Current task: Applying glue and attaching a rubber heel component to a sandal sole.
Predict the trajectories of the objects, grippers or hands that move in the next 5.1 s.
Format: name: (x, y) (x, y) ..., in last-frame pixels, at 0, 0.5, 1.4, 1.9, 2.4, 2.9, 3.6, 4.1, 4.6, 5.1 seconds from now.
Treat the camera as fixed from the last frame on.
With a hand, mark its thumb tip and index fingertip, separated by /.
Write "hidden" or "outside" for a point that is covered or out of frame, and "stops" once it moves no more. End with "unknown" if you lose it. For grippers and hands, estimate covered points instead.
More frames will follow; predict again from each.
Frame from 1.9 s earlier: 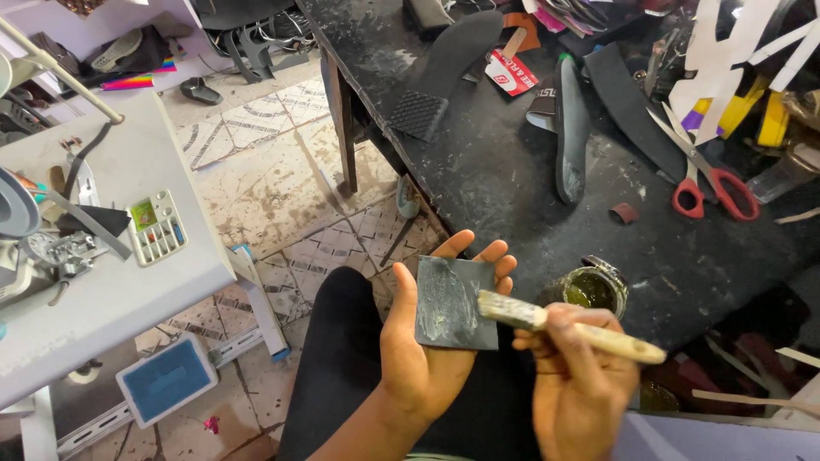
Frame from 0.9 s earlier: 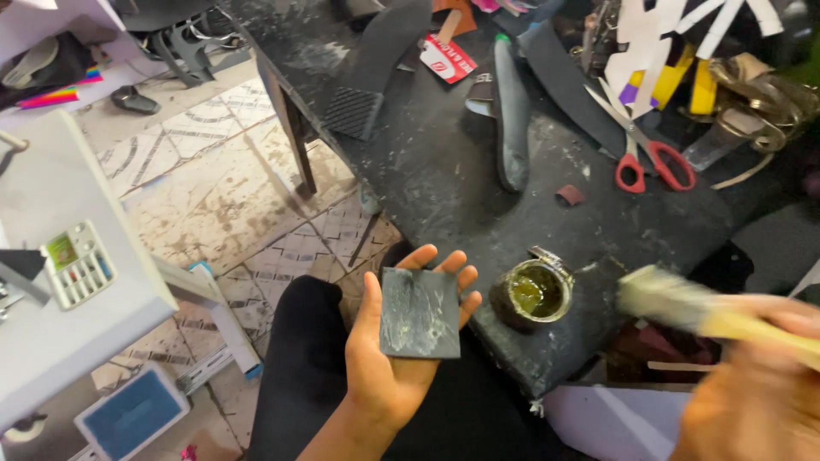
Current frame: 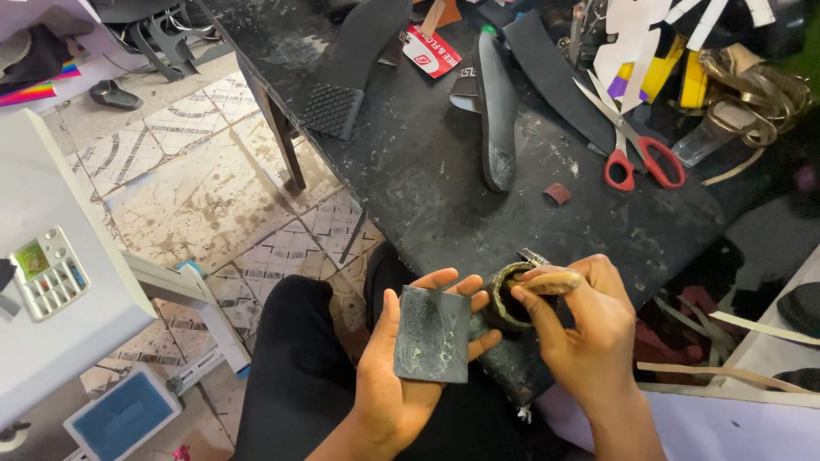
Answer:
square dark rubber heel piece: (433, 334) (432, 334) (415, 343) (392, 338) (374, 348) (372, 344) (372, 337) stops
wooden-handled glue brush: (543, 284) (571, 282) (793, 201) (628, 297) (488, 357) (465, 374) (457, 396) (484, 357) (476, 395) (486, 407)
left hand: (384, 290)/(451, 273) (384, 290)/(451, 273) (363, 300)/(431, 280) (322, 297)/(393, 267) (313, 295)/(371, 268) (326, 303)/(365, 257) (323, 298)/(359, 257) (324, 294)/(356, 256) stops
right hand: (517, 290)/(527, 281) (535, 295)/(548, 287) (810, 220)/(787, 231) (650, 296)/(639, 282) (430, 367)/(442, 344) (409, 385)/(419, 363) (399, 407)/(405, 379) (422, 378)/(434, 353) (413, 400)/(428, 372) (413, 405)/(428, 375)

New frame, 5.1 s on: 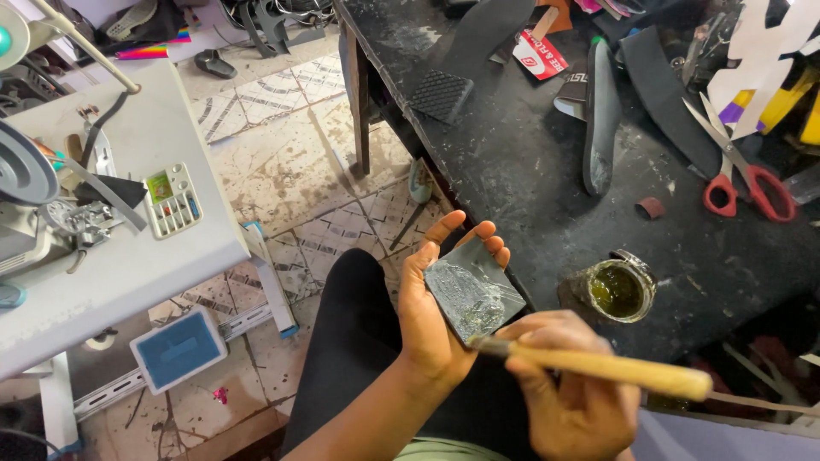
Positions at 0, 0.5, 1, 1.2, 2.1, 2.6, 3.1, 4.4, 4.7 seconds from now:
square dark rubber heel piece: (474, 291) (473, 295) (467, 295) (466, 295) (467, 298) (470, 300) (473, 303) (477, 319) (472, 316)
wooden-handled glue brush: (589, 365) (577, 341) (573, 330) (602, 304) (588, 303) (548, 350) (576, 299) (563, 299) (550, 338)
left hand: (427, 244)/(460, 217) (423, 248)/(460, 220) (419, 247)/(458, 219) (417, 247)/(456, 220) (418, 254)/(455, 226) (422, 256)/(461, 226) (426, 256)/(465, 227) (442, 258)/(487, 235) (432, 255)/(479, 236)
right hand: (514, 353)/(531, 330) (517, 324)/(535, 313) (515, 324)/(534, 312) (535, 307)/(550, 298) (528, 300)/(541, 292) (502, 325)/(518, 318) (517, 300)/(528, 293) (504, 306)/(519, 289) (495, 327)/(512, 312)

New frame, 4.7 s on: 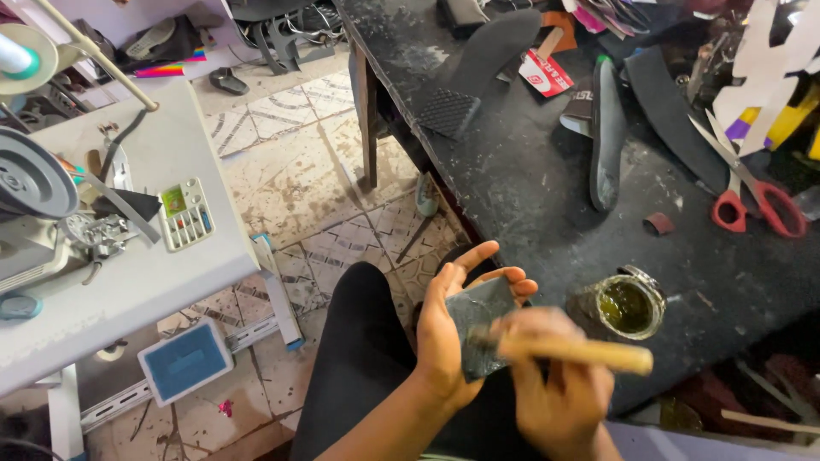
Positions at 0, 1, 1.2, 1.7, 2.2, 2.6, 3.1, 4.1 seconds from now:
square dark rubber heel piece: (482, 327) (482, 323) (479, 325) (482, 331) (468, 313) (459, 302) (461, 299) (461, 308)
wooden-handled glue brush: (560, 348) (561, 320) (554, 336) (559, 308) (538, 382) (543, 361) (576, 356) (553, 314)
left hand: (442, 265)/(489, 247) (442, 262)/(493, 240) (443, 262)/(491, 235) (449, 262)/(496, 239) (396, 246)/(473, 225) (380, 240)/(458, 214) (380, 243)/(452, 213) (393, 252)/(460, 229)
right hand: (505, 337)/(522, 323) (509, 308)/(524, 302) (500, 316)/(517, 307) (503, 307)/(520, 296) (485, 362)/(503, 350) (487, 357)/(503, 348) (512, 339)/(529, 330) (495, 314)/(509, 313)

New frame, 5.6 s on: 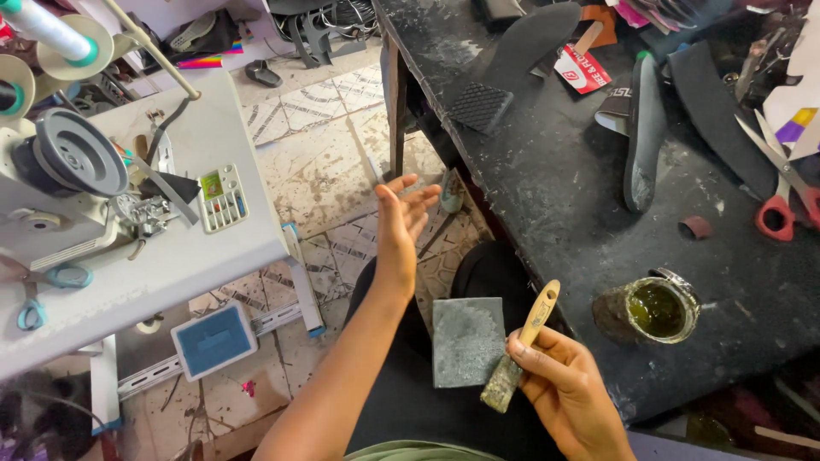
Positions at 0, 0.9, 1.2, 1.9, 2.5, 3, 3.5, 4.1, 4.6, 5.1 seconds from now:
square dark rubber heel piece: (468, 342) (448, 263) (535, 307) (559, 327) (560, 324) (563, 330) (562, 328) (562, 328) (563, 328) (527, 303)
wooden-handled glue brush: (521, 346) (681, 358) (753, 333) (688, 299) (727, 323) (702, 297) (694, 302) (781, 294) (711, 315) (674, 329)
left hand: (381, 193)/(421, 181) (393, 229)/(464, 219) (480, 239)/(568, 265) (508, 261)/(587, 289) (507, 259)/(593, 283) (511, 264)/(594, 288) (508, 264)/(590, 287) (509, 263)/(589, 286) (508, 267)/(590, 286) (462, 255)/(554, 254)
right hand: (518, 343)/(505, 340) (648, 359)/(637, 344) (734, 316)/(756, 311) (661, 298)/(673, 297) (755, 311)/(750, 318) (702, 292)/(714, 288) (683, 313)/(681, 299) (757, 293)/(755, 284) (754, 315)/(730, 319) outside

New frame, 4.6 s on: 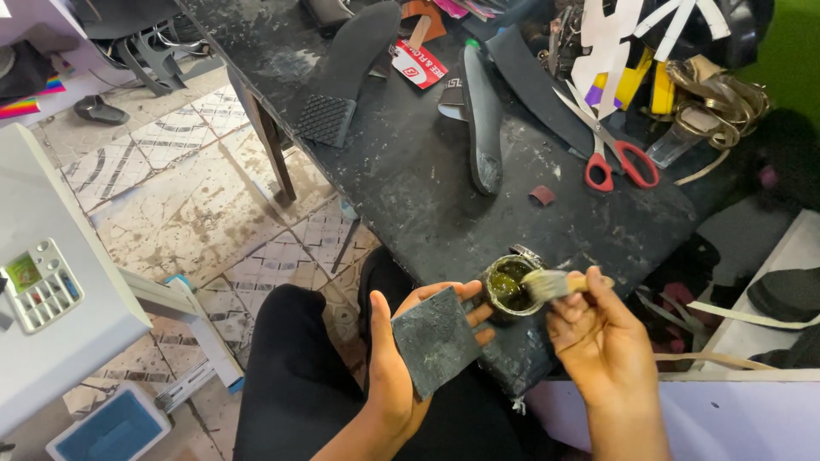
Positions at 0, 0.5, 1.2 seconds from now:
square dark rubber heel piece: (436, 341) (399, 324) (359, 331)
wooden-handled glue brush: (568, 283) (531, 312) (442, 381)
left hand: (370, 293)/(455, 289) (323, 291)/(413, 268) (293, 297)/(361, 267)
right hand: (598, 274)/(582, 283) (789, 246)/(753, 259) (400, 382)/(422, 364)

